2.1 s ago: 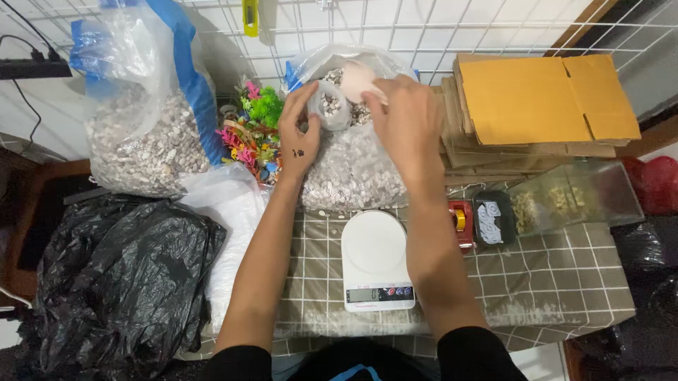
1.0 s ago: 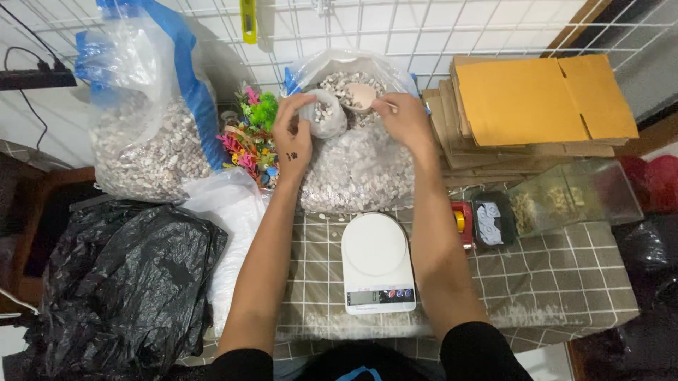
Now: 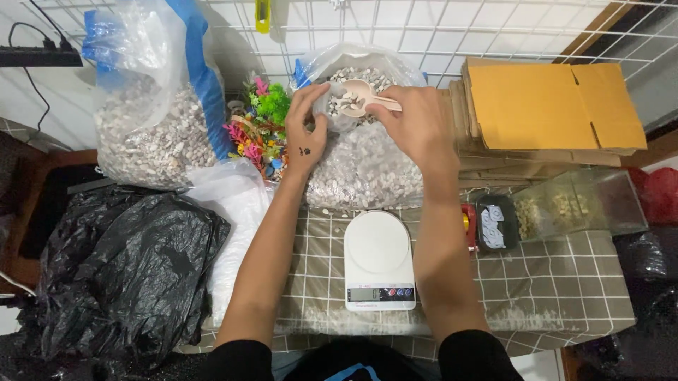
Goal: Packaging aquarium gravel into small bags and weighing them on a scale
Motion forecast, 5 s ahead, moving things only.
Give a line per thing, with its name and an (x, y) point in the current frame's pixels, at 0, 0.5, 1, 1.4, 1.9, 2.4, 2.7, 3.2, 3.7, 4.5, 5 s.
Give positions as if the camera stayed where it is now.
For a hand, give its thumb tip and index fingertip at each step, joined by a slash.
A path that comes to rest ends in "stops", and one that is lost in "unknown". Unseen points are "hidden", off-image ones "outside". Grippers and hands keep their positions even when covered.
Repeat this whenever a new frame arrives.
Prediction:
pink plastic scoop: (357, 97) (358, 97) (349, 93) (389, 100) (392, 98) (386, 102) (399, 98) (386, 93) (355, 95) (373, 84) (347, 87)
left hand: (316, 115)/(329, 82) (317, 114)/(327, 82) (316, 113)/(325, 81) (311, 113)/(322, 80) (312, 113)/(322, 82) (318, 113)/(326, 82) (319, 113)/(329, 84) (320, 110)/(329, 82) (325, 111)/(332, 78) (314, 115)/(322, 104) (306, 113)/(310, 108)
right hand: (373, 109)/(377, 104) (373, 106)/(373, 94) (362, 107)/(358, 95) (399, 107)/(406, 103) (394, 104)/(405, 102) (397, 108)/(397, 111) (415, 101)/(417, 106) (400, 100)/(403, 100) (367, 103)/(372, 96) (381, 94)/(388, 86) (372, 105)/(358, 90)

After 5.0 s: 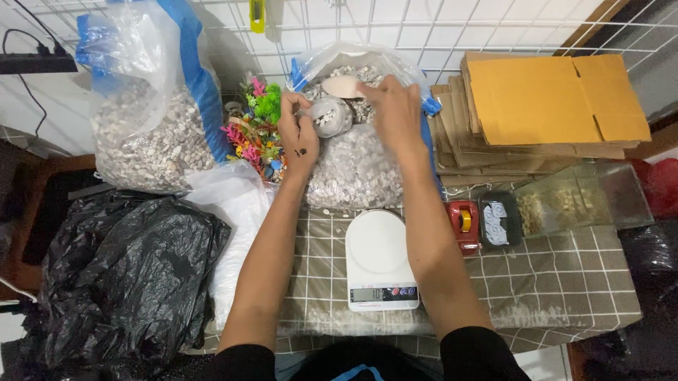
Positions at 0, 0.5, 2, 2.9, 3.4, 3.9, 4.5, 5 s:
pink plastic scoop: (343, 87) (374, 97) (347, 83) (363, 117) (349, 100) (371, 74) (367, 85) (346, 80)
small clear bag of gravel: (329, 116) (331, 112) (340, 106) (320, 106) (318, 113) (343, 107) (342, 107) (336, 104)
left hand: (303, 114)/(305, 109) (304, 116)/(305, 111) (324, 106)/(321, 70) (301, 102)/(306, 109) (286, 109)/(300, 120) (326, 103)/(340, 93) (332, 111)/(330, 79) (323, 119)/(316, 73)
right hand: (370, 104)/(354, 90) (403, 99)/(393, 97) (365, 92)/(358, 89) (377, 112)/(382, 113) (358, 102)/(365, 103) (385, 82)/(388, 82) (391, 87)/(390, 79) (363, 87)/(363, 75)

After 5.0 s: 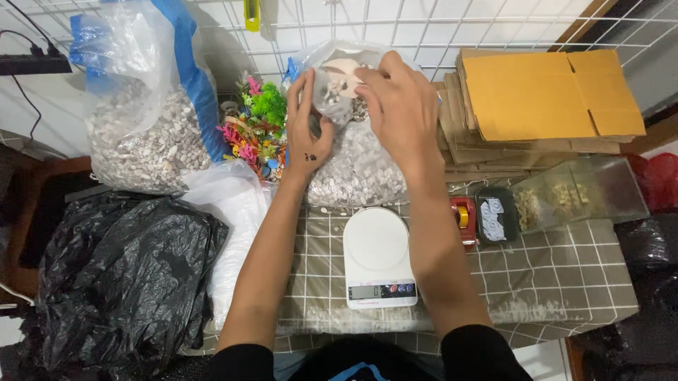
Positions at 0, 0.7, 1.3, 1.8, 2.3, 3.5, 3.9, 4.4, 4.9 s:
pink plastic scoop: (342, 77) (377, 108) (361, 58) (303, 122) (302, 146) (460, 176) (423, 196) (417, 196) (443, 191)
small clear bag of gravel: (333, 102) (330, 110) (343, 131) (268, 194) (269, 215) (384, 265) (383, 280) (385, 289) (387, 275)
left hand: (320, 117)/(312, 71) (303, 90)/(314, 96) (328, 87)/(334, 90) (161, 26)/(174, 28) (192, 83)/(206, 107) (348, 244)/(361, 231) (351, 247)/(368, 238) (366, 289)/(388, 265) (392, 264)/(395, 264)
right hand: (359, 85)/(360, 72) (391, 121)/(399, 123) (327, 141)/(353, 106) (272, 185)/(291, 140) (272, 200)/(280, 181) (397, 223)/(422, 197) (407, 221)/(417, 220) (414, 224)/(421, 204) (410, 218)/(419, 205)

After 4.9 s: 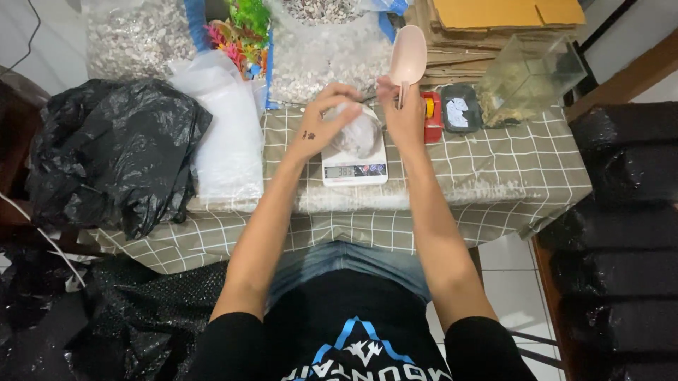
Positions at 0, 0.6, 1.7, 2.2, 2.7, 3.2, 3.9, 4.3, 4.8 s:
pink plastic scoop: (408, 58) outside outside outside outside (390, 16) (403, 33) (392, 28) outside
small clear bag of gravel: (358, 132) (348, 38) (351, 8) (347, 8) (357, 3) (353, 69) (352, 74) (350, 65) (346, 3)
left hand: (360, 107)/(363, 111) outside (347, 13)/(347, 11) (343, 9)/(347, 4) outside/(337, 2) (345, 70)/(336, 48) (334, 75)/(327, 45) (334, 64)/(325, 33) (331, 7)/(323, 10)
right hand: (380, 90)/(388, 79) (358, 27)/(379, 6) outside outside outside (352, 57)/(349, 38) (368, 76)/(382, 70) (359, 83)/(374, 49) outside

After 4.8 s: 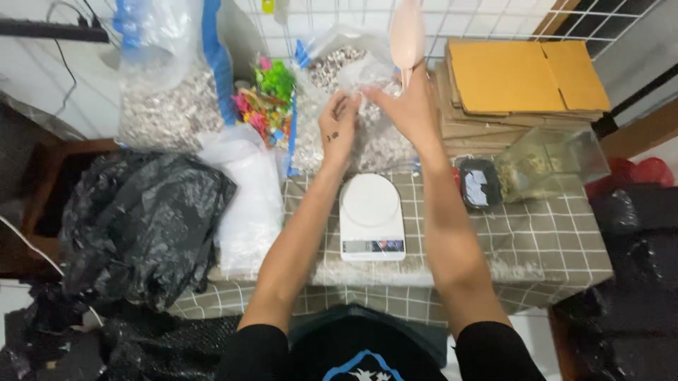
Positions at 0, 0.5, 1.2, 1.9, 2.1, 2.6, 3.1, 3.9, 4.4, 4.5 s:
pink plastic scoop: (407, 36) (394, 12) (388, 20) (426, 84) (416, 114) (436, 136) (442, 136) (405, 131) (400, 154) (391, 172)
small clear bag of gravel: (370, 93) (368, 73) (367, 78) (377, 122) (373, 159) (370, 172) (369, 176) (370, 191) stops
left hand: (355, 97)/(346, 91) (361, 82)/(357, 96) (363, 86)/(363, 96) (361, 131)/(359, 111) (363, 166)/(361, 144) (327, 158)/(340, 145) (354, 173)/(350, 145) (369, 180)/(376, 173) (360, 174)/(364, 161) (358, 170)/(361, 162)
right hand: (363, 89)/(409, 52) (361, 67)/(395, 34) (368, 67)/(387, 50) (389, 124)/(406, 124) (375, 155)/(396, 150) (402, 163)/(397, 154) (429, 157)/(411, 163) (401, 158)/(401, 144) (422, 173)/(424, 198) (420, 183)/(414, 191)

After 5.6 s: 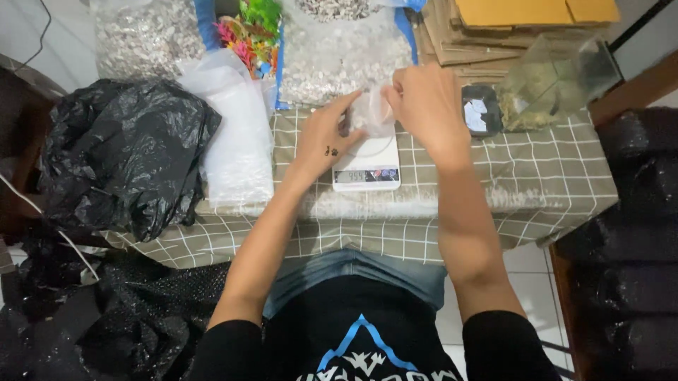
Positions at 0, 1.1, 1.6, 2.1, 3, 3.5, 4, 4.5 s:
pink plastic scoop: (377, 106) (394, 30) (392, 0) (417, 83) (371, 101) (379, 103) (391, 97) (405, 95)
left hand: (363, 134)/(361, 90) (316, 71)/(327, 77) (304, 63)/(311, 46) (344, 87)/(352, 71) (362, 129)/(362, 83) (364, 129)/(363, 80) (362, 112)/(366, 75) (350, 96)/(359, 96)
right hand: (391, 87)/(408, 107) (414, 27)/(412, 39) (408, 9)/outside (464, 56)/(462, 57) (374, 83)/(377, 85) (390, 84)/(388, 88) (430, 75)/(423, 80) (459, 81)/(451, 83)

